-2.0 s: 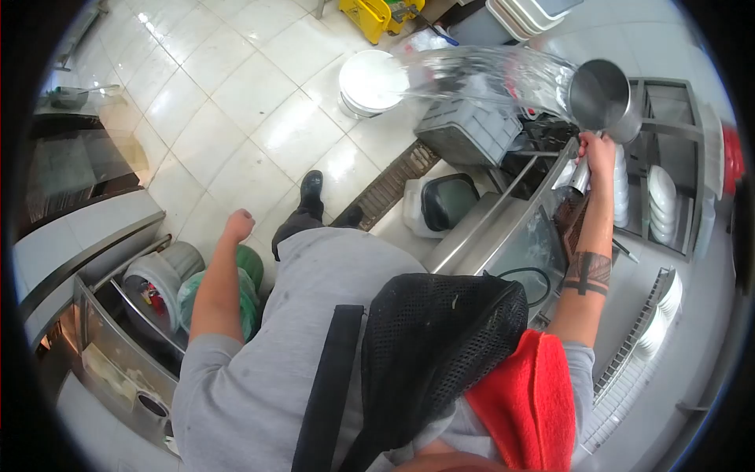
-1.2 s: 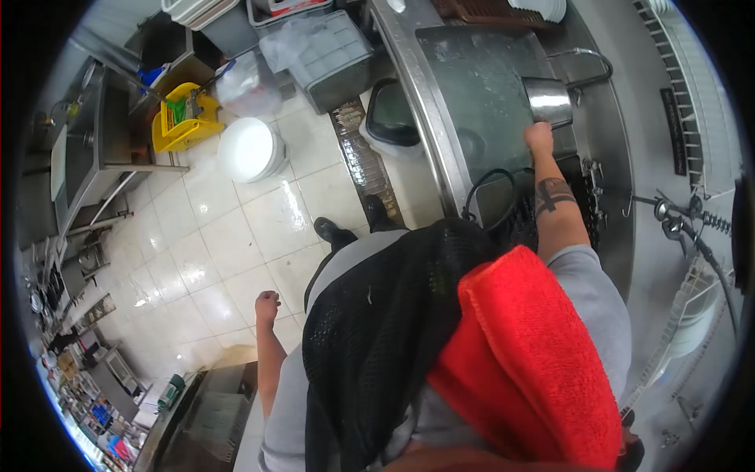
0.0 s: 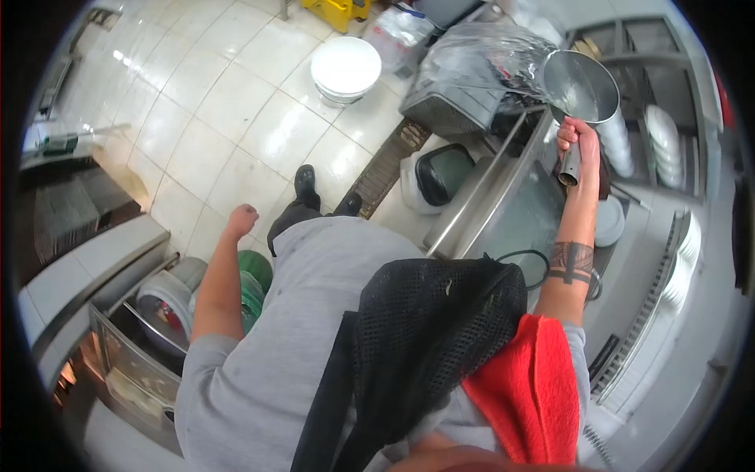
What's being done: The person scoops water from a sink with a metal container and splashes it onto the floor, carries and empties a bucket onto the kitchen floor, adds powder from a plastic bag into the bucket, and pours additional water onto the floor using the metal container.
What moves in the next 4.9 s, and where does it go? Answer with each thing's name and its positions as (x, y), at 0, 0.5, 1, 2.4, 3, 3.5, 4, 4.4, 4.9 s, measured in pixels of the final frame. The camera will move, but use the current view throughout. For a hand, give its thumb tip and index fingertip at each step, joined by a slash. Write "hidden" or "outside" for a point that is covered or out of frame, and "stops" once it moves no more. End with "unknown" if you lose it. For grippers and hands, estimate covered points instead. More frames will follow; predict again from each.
metal saucepan with handle: (578, 87) (560, 7) (548, 260) (584, 30) (579, 208) (520, 241) (589, 191) (596, 89) (593, 4)
left hand: (256, 216)/(254, 215) (240, 221)/(239, 218) (247, 195)/(245, 194) (241, 238)/(241, 238) (241, 203)/(241, 203) (261, 185)/(259, 182) (251, 212)/(248, 209) (246, 230)/(245, 229) (241, 240)/(241, 239)
right hand: (568, 116)/(573, 125) (549, 57)/(561, 57) (522, 269)/(524, 271) (575, 67)/(576, 72) (551, 234)/(561, 236) (504, 242)/(506, 245) (572, 215)/(572, 222) (595, 120)/(601, 128) (578, 55)/(589, 55)

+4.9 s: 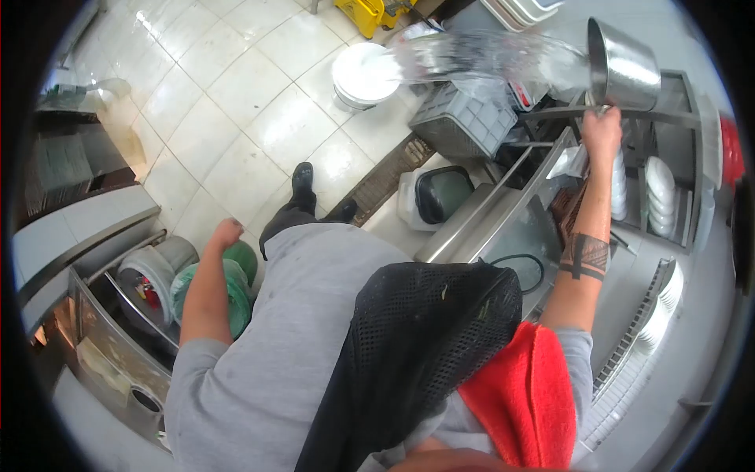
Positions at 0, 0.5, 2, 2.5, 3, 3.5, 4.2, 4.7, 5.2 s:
metal saucepan with handle: (622, 67) (541, 285) (610, 108) (627, 165) (509, 276) (582, 262) (574, 90) (602, 186) (501, 240)
left hand: (241, 231)/(240, 230) (262, 202)/(261, 198) (247, 233)/(249, 233) (262, 190)/(261, 186) (265, 204)/(261, 204) (289, 208)/(287, 201) (245, 259)/(245, 257) (227, 186)/(227, 185) (243, 141)/(241, 142)
right hand: (597, 112)/(606, 113) (515, 298)/(521, 302) (594, 135)/(599, 142) (586, 187)/(600, 189) (490, 277)/(490, 281) (560, 270)/(559, 278) (551, 118)/(552, 122) (562, 185)/(565, 188) (549, 205)/(558, 214)

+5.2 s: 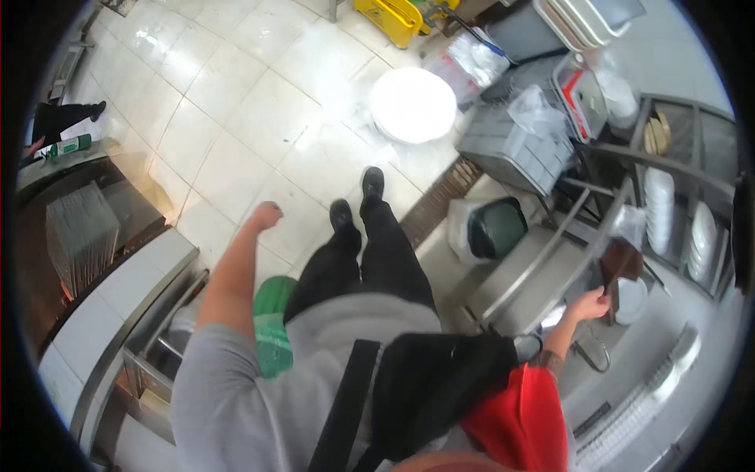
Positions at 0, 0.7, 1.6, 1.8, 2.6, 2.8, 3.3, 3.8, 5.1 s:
white plastic bucket: (412, 106) (411, 106) (401, 105) (390, 108) (315, 84) (290, 65) (242, 33) (175, 28) (112, 51)
left hand: (280, 214)/(278, 213) (378, 114)/(390, 127) (208, 268)/(212, 269) (172, 264)/(175, 264) (99, 215)/(100, 220) (83, 174)/(86, 180) (84, 64)/(87, 65) (68, 158)/(70, 163) (57, 153)/(60, 156)
right hand: (601, 289)/(607, 296) (416, 148)/(417, 134) (408, 103)/(413, 104) (390, 103)/(397, 103) (301, 67)/(311, 63) (274, 43)/(283, 42) (216, 22)/(222, 22) (146, 25)/(152, 22) (91, 51)/(95, 46)

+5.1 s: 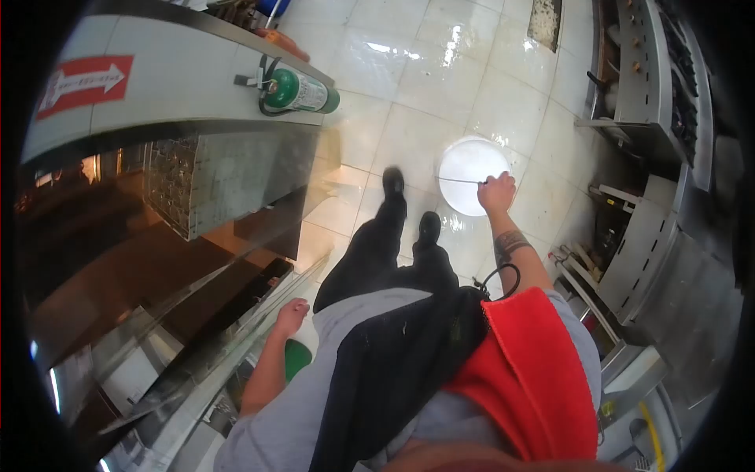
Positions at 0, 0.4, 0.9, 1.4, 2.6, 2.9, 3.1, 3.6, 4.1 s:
white plastic bucket: (474, 176) (474, 159) (472, 132) (455, 24) outside outside outside outside outside
left hand: (307, 307)/(306, 304) (280, 188)/(281, 188) (284, 73)/(286, 76) (284, 6)/(286, 11) outside stops
right hand: (481, 187)/(489, 186) (487, 177)/(486, 181) (508, 142)/(503, 141) (481, 24)/(479, 27) outside outside outside outside outside

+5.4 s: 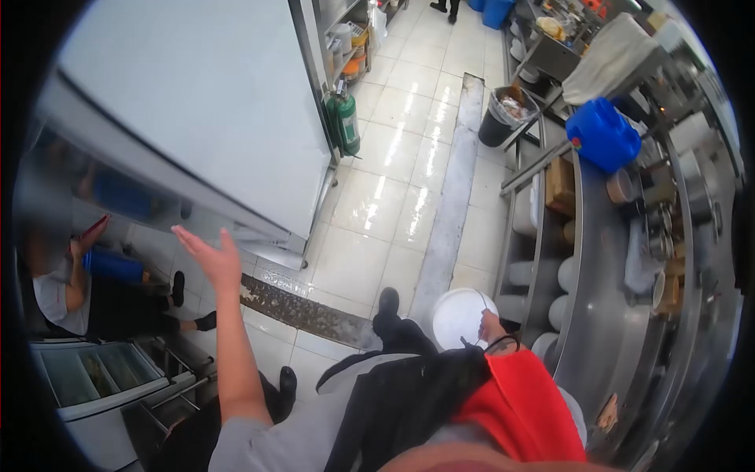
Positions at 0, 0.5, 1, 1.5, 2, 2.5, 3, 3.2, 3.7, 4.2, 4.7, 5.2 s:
white plastic bucket: (464, 320) (453, 241) (434, 167) (433, 94) (447, 117) (423, 131) (416, 129) (418, 131) (437, 156) (425, 131) (421, 84) (420, 75)
left hand: (222, 230)/(182, 223) (218, 188)/(189, 201) (284, 186)/(261, 191) (413, 169)/(413, 177) (445, 162)/(447, 158) (435, 175)/(449, 178) (426, 169)/(437, 174) (428, 176)/(440, 179) (442, 203)/(442, 215) (431, 151)/(438, 162) (428, 82)/(433, 84) (442, 95)/(440, 99)
right hand: (483, 308)/(482, 316) (474, 237)/(475, 243) (437, 175)/(442, 180) (445, 89)/(454, 96) (452, 92)/(460, 91) (429, 112)/(435, 111) (418, 112)/(424, 112) (422, 115)/(428, 115) (444, 131)/(451, 133) (418, 113)/(422, 115) (413, 71)/(415, 72) (423, 71)/(426, 73)

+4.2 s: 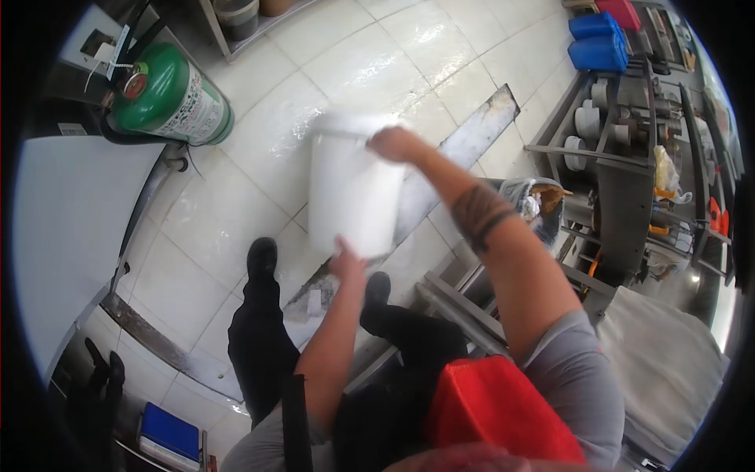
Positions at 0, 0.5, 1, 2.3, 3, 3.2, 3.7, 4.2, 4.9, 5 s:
white plastic bucket: (356, 186) (425, 92) (437, 93) (557, 250) (525, 239) (348, 303) (175, 461) outside outside outside
left hand: (339, 236)/(343, 253) (442, 112)/(451, 124) (442, 218)/(430, 208) (143, 437)/(131, 417) (213, 458)/(197, 446) outside/(215, 460) outside outside outside outside
right hand: (366, 145)/(376, 147) (434, 48)/(437, 50) (459, 89)/(460, 95) (548, 234)/(531, 230) (542, 189)/(543, 234) (364, 254)/(394, 294) (147, 453)/(160, 461) unknown

